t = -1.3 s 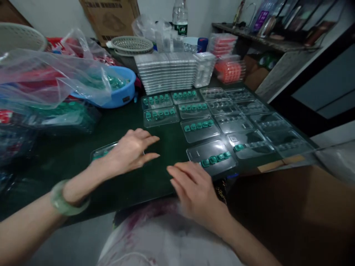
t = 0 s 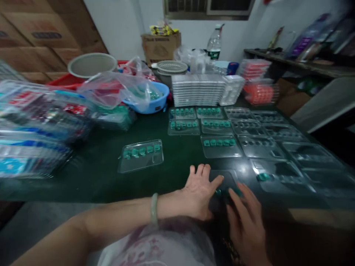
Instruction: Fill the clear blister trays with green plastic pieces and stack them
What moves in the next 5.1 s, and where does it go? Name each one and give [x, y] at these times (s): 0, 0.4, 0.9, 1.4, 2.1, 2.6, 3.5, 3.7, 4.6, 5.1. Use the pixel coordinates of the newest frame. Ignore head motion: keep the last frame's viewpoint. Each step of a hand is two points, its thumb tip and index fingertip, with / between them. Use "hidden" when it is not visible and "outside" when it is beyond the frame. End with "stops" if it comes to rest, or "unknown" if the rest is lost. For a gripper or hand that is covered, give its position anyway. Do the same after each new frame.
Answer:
clear blister tray with green pieces: [225, 188] [181, 188] [141, 154] [119, 183] [134, 153] [138, 151] [115, 155] stops
clear blister tray with green pieces: [184, 127] [184, 127] [184, 127] [184, 127] [184, 127] [184, 127] [179, 160] [182, 167] [182, 188] [119, 155]
left hand: [213, 218]/[223, 175] [173, 215]/[187, 169] [148, 184]/[141, 145] [119, 149]/[129, 147] [117, 145]/[119, 147] [147, 164]/[143, 137] [166, 179]/[180, 145] [175, 182]/[189, 151] [159, 220]/[181, 174] [112, 171]/[123, 140]
right hand: [230, 205]/[230, 190] [206, 199]/[208, 181] [149, 167]/[147, 166] [141, 165]/[139, 170] [153, 137]/[151, 136] [159, 134]/[156, 133] [174, 174]/[173, 177] [186, 181]/[183, 177] [204, 187]/[205, 189] [148, 145]/[147, 148]

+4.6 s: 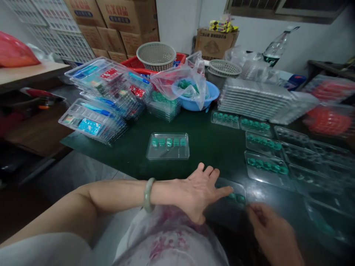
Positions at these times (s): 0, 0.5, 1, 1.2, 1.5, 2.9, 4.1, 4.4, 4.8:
clear blister tray with green pieces: [168, 147] [168, 147] [168, 147] [168, 147] [168, 147] [168, 147] [157, 126] [155, 121] [154, 116]
clear blister tray with green pieces: [168, 146] [168, 146] [168, 146] [168, 146] [168, 146] [168, 146] [157, 126] [155, 121] [154, 115]
clear blister tray with green pieces: [225, 198] [171, 143] [174, 142] [176, 140] [176, 140] [176, 140] [157, 125] [155, 120] [154, 114]
clear blister tray with green pieces: [268, 170] [268, 170] [268, 170] [268, 170] [270, 167] [230, 184] [157, 125] [155, 119] [154, 114]
left hand: [205, 222]/[234, 185] [163, 156]/[177, 130] [163, 159]/[176, 131] [168, 158]/[179, 129] [209, 170]/[225, 145] [220, 216]/[245, 175] [144, 132]/[159, 117] [140, 125]/[155, 111] [136, 124]/[150, 107]
right hand: [248, 206]/[247, 208] [194, 141]/[192, 143] [198, 144]/[199, 143] [247, 172]/[248, 165] [261, 186]/[260, 179] [252, 196]/[251, 200] [165, 128]/[169, 128] [164, 127]/[167, 125] [216, 122]/[218, 119]

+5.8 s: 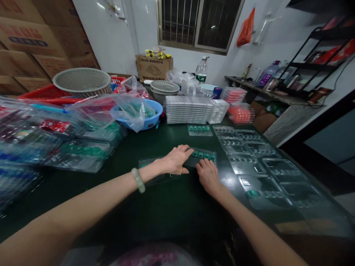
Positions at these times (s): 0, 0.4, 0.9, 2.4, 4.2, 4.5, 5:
clear blister tray with green pieces: [155, 167] [155, 167] [155, 167] [155, 167] [159, 177] [152, 191] [121, 218]
clear blister tray with green pieces: [201, 157] [207, 176] [165, 168] [153, 167] [160, 175] [154, 189] [123, 216]
clear blister tray with green pieces: [200, 130] [200, 130] [200, 130] [209, 168] [163, 173] [156, 187] [124, 214]
left hand: [188, 173]/[195, 151] [201, 192]/[215, 166] [158, 186]/[174, 154] [204, 180]/[214, 157] [152, 193]/[165, 160] [140, 216]/[157, 173] [103, 242]/[129, 188]
right hand: [200, 168]/[198, 170] [208, 191]/[204, 190] [196, 198]/[190, 189] [212, 178]/[209, 180] [209, 136]/[209, 134] [166, 174]/[164, 174] [139, 194]/[141, 194]

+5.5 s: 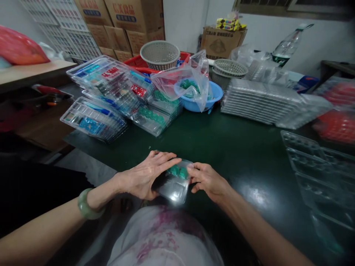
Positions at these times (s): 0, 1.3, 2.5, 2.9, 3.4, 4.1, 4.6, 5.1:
clear blister tray with green pieces: [171, 181] [154, 112] [189, 108] [189, 108] [189, 108] [189, 108] hidden hidden
clear blister tray with green pieces: [171, 180] [154, 111] [190, 107] [190, 107] [190, 107] [190, 107] hidden hidden
clear blister tray with green pieces: [171, 178] [153, 109] [191, 106] [191, 106] [191, 106] [191, 106] hidden hidden
clear blister tray with one green piece: [336, 236] hidden [354, 244] [283, 208] [217, 158] [246, 174] [243, 166] [243, 166]
clear blister tray: [301, 144] [301, 144] [301, 144] [301, 144] [301, 144] [301, 144] [301, 144] [303, 134]
empty clear blister tray: [310, 166] [310, 166] [310, 166] [310, 166] [310, 166] [310, 166] [310, 166] [306, 155]
empty clear blister tray: [322, 196] [322, 196] [322, 196] [322, 196] [322, 196] [322, 196] [322, 196] [308, 182]
empty clear blister tray: [336, 158] [336, 158] [336, 158] [336, 158] [336, 158] [336, 158] [336, 158] [333, 151]
empty clear blister tray: [343, 182] [343, 182] [343, 182] [343, 182] [343, 182] [343, 182] [343, 182] [328, 175]
left hand: [158, 191]/[181, 160] [143, 110]/[159, 100] [220, 150]/[242, 143] [258, 186]/[276, 182] [223, 161]/[229, 154] [238, 147]/[246, 136] [342, 182]/[337, 153] [326, 179]/[333, 157]
right hand: [186, 168]/[187, 170] [165, 104]/[168, 106] [324, 241]/[340, 234] [273, 227]/[274, 216] [204, 181]/[209, 169] [295, 187]/[298, 175] outside outside

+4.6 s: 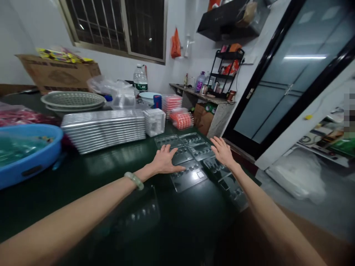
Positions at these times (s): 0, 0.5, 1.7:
empty clear blister tray: [191, 138] [192, 138] [143, 154]
empty clear blister tray: [202, 151] [200, 151] [156, 172]
empty clear blister tray: [217, 168] [214, 168] [170, 195]
empty clear blister tray: [234, 189] hidden [192, 230]
right hand: [213, 147]/[211, 139] [197, 143]/[194, 140] [142, 163]/[146, 158]

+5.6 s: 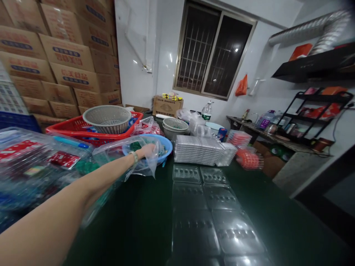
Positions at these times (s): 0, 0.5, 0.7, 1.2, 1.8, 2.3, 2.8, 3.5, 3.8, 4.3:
handful of green plastic pieces: hidden hidden [118, 164] [162, 234] [159, 240] [151, 239] [144, 229] [141, 225] [131, 216] [111, 211]
single green plastic piece: hidden hidden hidden hidden [157, 262] [170, 236] [183, 176] [174, 171] [171, 171] [161, 179]

